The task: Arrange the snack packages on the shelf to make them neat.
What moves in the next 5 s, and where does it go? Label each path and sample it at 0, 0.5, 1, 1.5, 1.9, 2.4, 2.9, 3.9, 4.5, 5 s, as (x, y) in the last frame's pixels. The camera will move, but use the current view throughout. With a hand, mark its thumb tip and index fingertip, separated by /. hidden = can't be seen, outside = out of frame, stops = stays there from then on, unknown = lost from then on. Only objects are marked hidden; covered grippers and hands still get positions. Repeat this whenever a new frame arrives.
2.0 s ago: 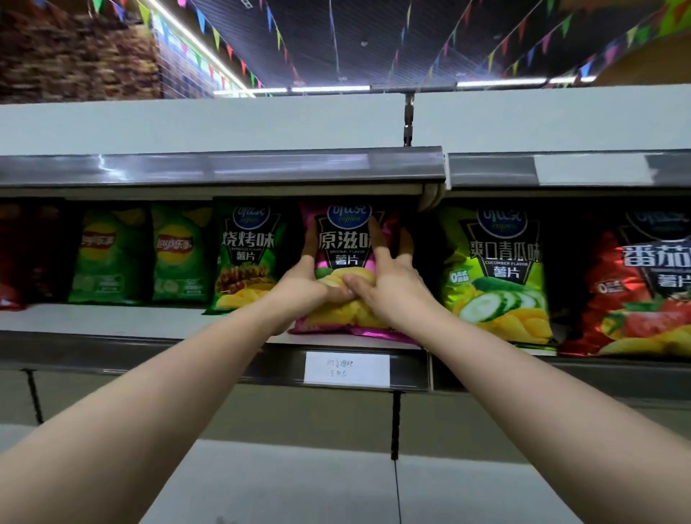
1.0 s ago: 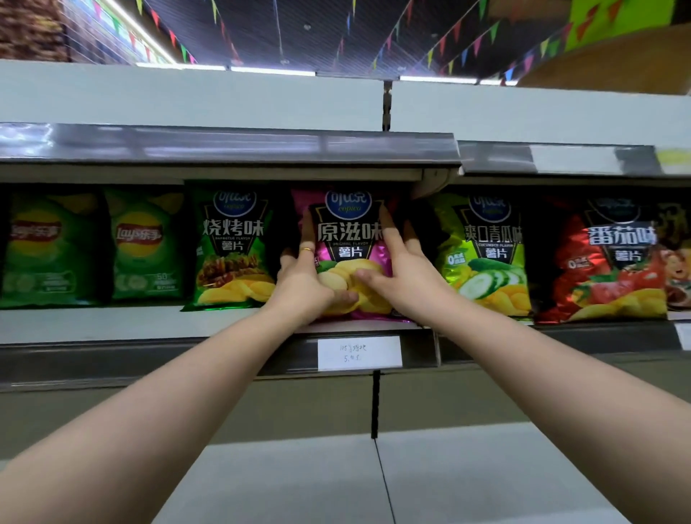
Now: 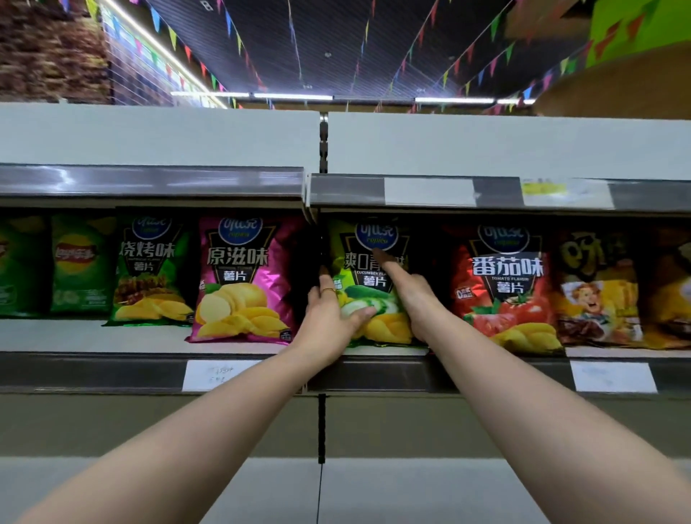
red tomato chip bag: (505, 287) (505, 287) (505, 287) (499, 288) (482, 286) (485, 286) (478, 281) (498, 287) stops
orange potato stick bag: (596, 287) (596, 287) (596, 287) (596, 287) (596, 287) (596, 287) (596, 287) (599, 287) (576, 291) (565, 282)
left hand: (374, 303)/(323, 266) (381, 304)/(327, 266) (377, 302)/(325, 269) (402, 308)/(374, 250) (492, 315)/(444, 262) (492, 311)/(440, 260) (489, 306)/(441, 265) (566, 304)/(550, 242) (597, 325)/(570, 273) (582, 319)/(562, 287)
right hand: (370, 254)/(382, 279) (374, 239)/(401, 254) (367, 239)/(418, 236) (460, 261)/(459, 243) (497, 270)/(508, 250) (501, 284)/(542, 263) (497, 278)/(519, 270) (601, 265)/(610, 242) (584, 285)/(588, 282) (570, 281)/(575, 305)

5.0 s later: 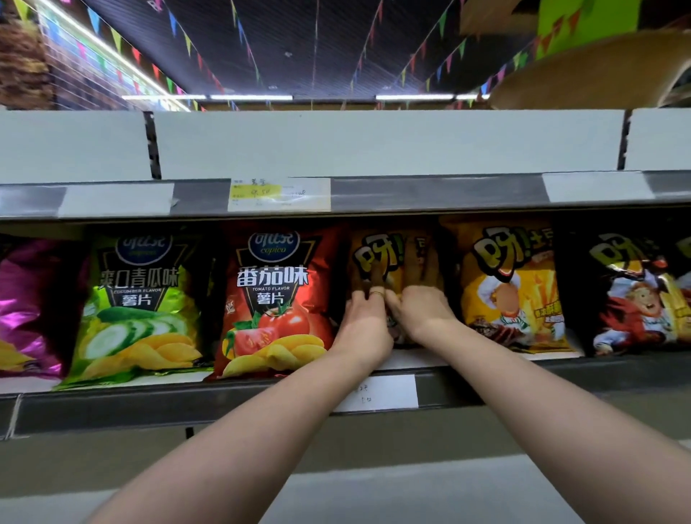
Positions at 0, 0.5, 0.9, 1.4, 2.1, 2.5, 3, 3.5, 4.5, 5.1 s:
red tomato chip bag: (274, 301) (274, 301) (274, 301) (274, 301) (274, 301) (274, 301) (273, 300) (272, 295) (252, 301) (252, 301)
orange potato stick bag: (395, 285) (392, 288) (390, 291) (377, 288) (381, 285) (406, 286) (396, 288) (389, 285) (396, 289) (394, 289)
orange potato stick bag: (512, 285) (507, 287) (488, 284) (483, 281) (487, 281) (505, 282) (512, 289) (512, 289) (512, 289) (501, 288)
left hand: (393, 326)/(382, 292) (399, 323)/(373, 267) (458, 308)/(428, 250) (431, 312)/(394, 285) (430, 307)/(401, 283) (428, 302)/(404, 244) (352, 314)/(328, 254) (331, 306)/(311, 269) (364, 313)/(347, 253) (541, 311)/(514, 258)
right hand: (383, 285)/(399, 310) (421, 270)/(432, 245) (481, 280)/(487, 249) (470, 289)/(479, 285) (468, 288)/(478, 282) (456, 275)/(467, 248) (375, 299)/(377, 265) (365, 306)/(374, 275) (382, 299)/(391, 259) (556, 306)/(551, 273)

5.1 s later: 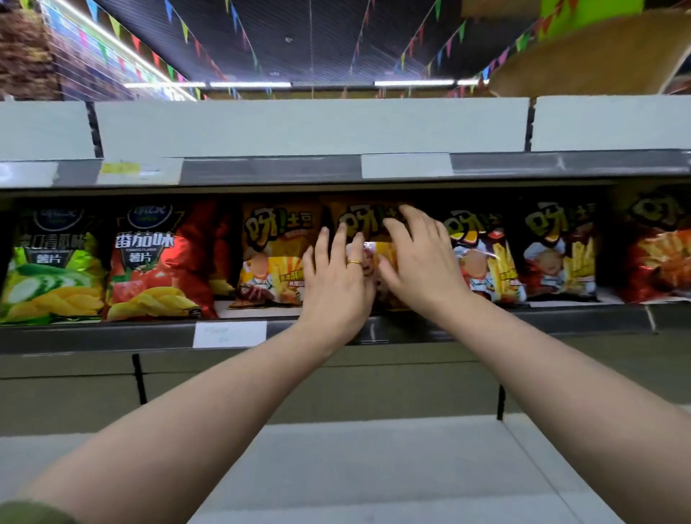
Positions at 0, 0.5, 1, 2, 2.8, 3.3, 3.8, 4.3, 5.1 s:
black potato stick bag: (479, 254) (477, 253) (468, 249) (473, 252) (483, 254) (478, 255) (450, 250) stops
black potato stick bag: (559, 248) (559, 248) (559, 248) (558, 247) (534, 250) (526, 254) (530, 253) (532, 254) (543, 254)
left hand: (374, 268)/(358, 225) (451, 276)/(424, 228) (466, 267)/(436, 233) (463, 277)/(438, 226) (570, 276)/(545, 222) (534, 269)/(504, 222) (503, 279)/(470, 238) (512, 267)/(482, 227) (499, 256)/(476, 222)
right hand: (387, 264)/(394, 238) (474, 275)/(494, 228) (464, 269)/(483, 227) (519, 237)/(520, 210) (555, 235)/(555, 243) (552, 240)/(558, 252) (555, 236)/(560, 242) (559, 236)/(570, 237) (536, 261)/(563, 236)

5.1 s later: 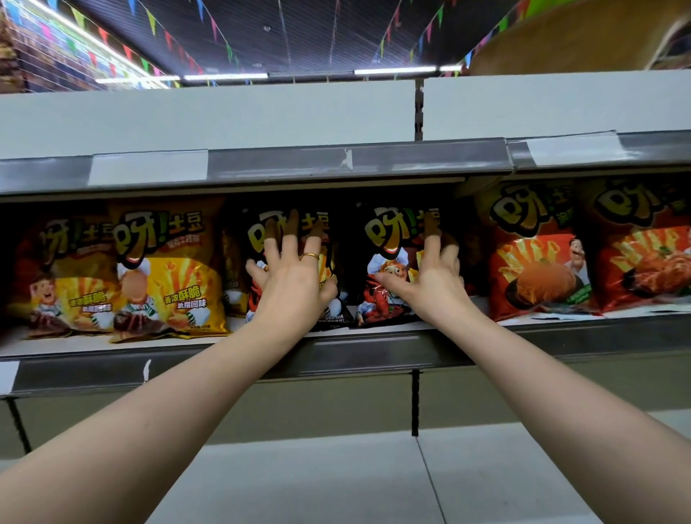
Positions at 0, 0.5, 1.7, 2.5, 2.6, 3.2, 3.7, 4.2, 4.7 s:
black potato stick bag: (292, 266) (285, 267) (268, 267) stops
red and yellow kimchi snack bag: (538, 250) (538, 250) (523, 249) (520, 246) (519, 249) stops
red and yellow kimchi snack bag: (641, 242) (641, 242) (641, 242) (641, 242) (641, 242) (641, 242) (630, 241) (614, 240) (614, 241)
left hand: (332, 271)/(310, 229) (379, 272)/(362, 214) (527, 298)/(512, 223) (534, 298)/(511, 223) (533, 297)/(513, 224) (538, 298)/(506, 218) (662, 281)/(621, 215) (634, 285)/(597, 219) (634, 288)/(599, 221)
right hand: (375, 275)/(419, 244) (390, 260)/(427, 217) (526, 280)/(534, 221) (527, 285)/(533, 222) (526, 287)/(533, 222) (544, 267)/(546, 213) (650, 233)/(646, 217) (636, 241)/(629, 231) (636, 251)/(635, 228)

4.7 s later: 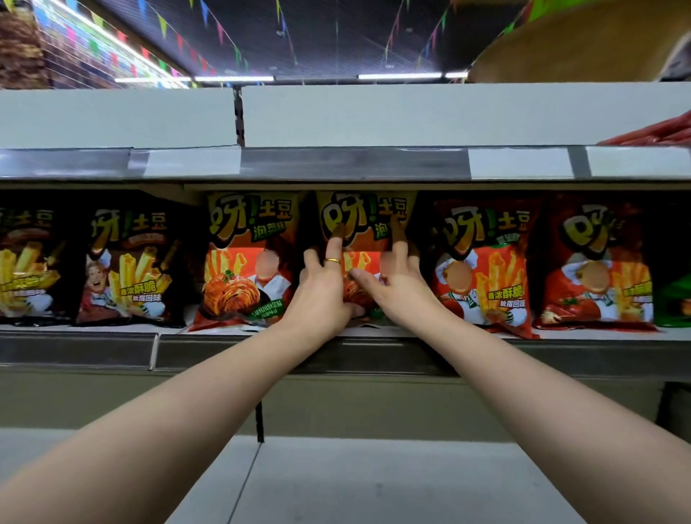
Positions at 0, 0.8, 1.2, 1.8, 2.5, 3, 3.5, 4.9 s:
red tomato potato stick bag: (483, 266) (487, 265) (486, 260) (468, 263) (453, 261) (471, 263) stops
red tomato potato stick bag: (596, 265) (596, 265) (596, 265) (596, 265) (596, 265) (595, 262) (586, 264) (555, 262)
left hand: (361, 307)/(336, 236) (386, 299)/(375, 220) (471, 299)/(456, 227) (483, 308)/(464, 239) (461, 310)/(446, 251) (499, 300)/(503, 226) (585, 299)/(560, 230) (597, 296)/(551, 246)
right hand: (353, 269)/(384, 245) (407, 264)/(419, 228) (478, 265)/(487, 230) (474, 281)/(484, 233) (463, 301)/(475, 255) (531, 282)/(537, 234) (585, 272)/(592, 230) (649, 198)/(622, 204)

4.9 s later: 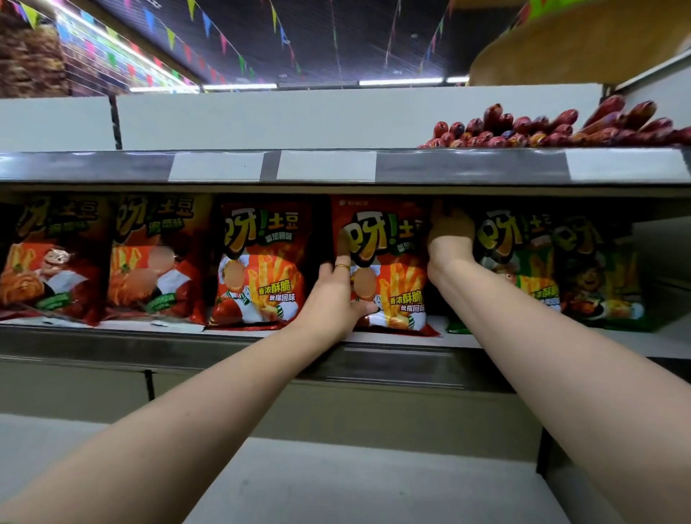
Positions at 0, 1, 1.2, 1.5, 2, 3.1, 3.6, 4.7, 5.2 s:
green potato stick bag: (512, 268) (512, 268) (512, 268) (512, 268) (520, 273) (476, 268) (468, 269) (457, 264) (456, 264)
left hand: (376, 299)/(347, 249) (383, 312)/(353, 276) (383, 312)/(353, 277) (382, 314)/(351, 253) (413, 306)/(396, 222) (503, 315)/(465, 252) (490, 318)/(457, 270) (474, 306)/(446, 227) (532, 295)/(511, 256)
right hand: (433, 203)/(428, 209) (366, 296)/(401, 295) (364, 294)/(399, 294) (362, 287)/(398, 281) (416, 239)/(437, 219) (487, 259)/(509, 264) (478, 272)/(484, 285) (456, 269)/(502, 230) (537, 228)/(558, 212)

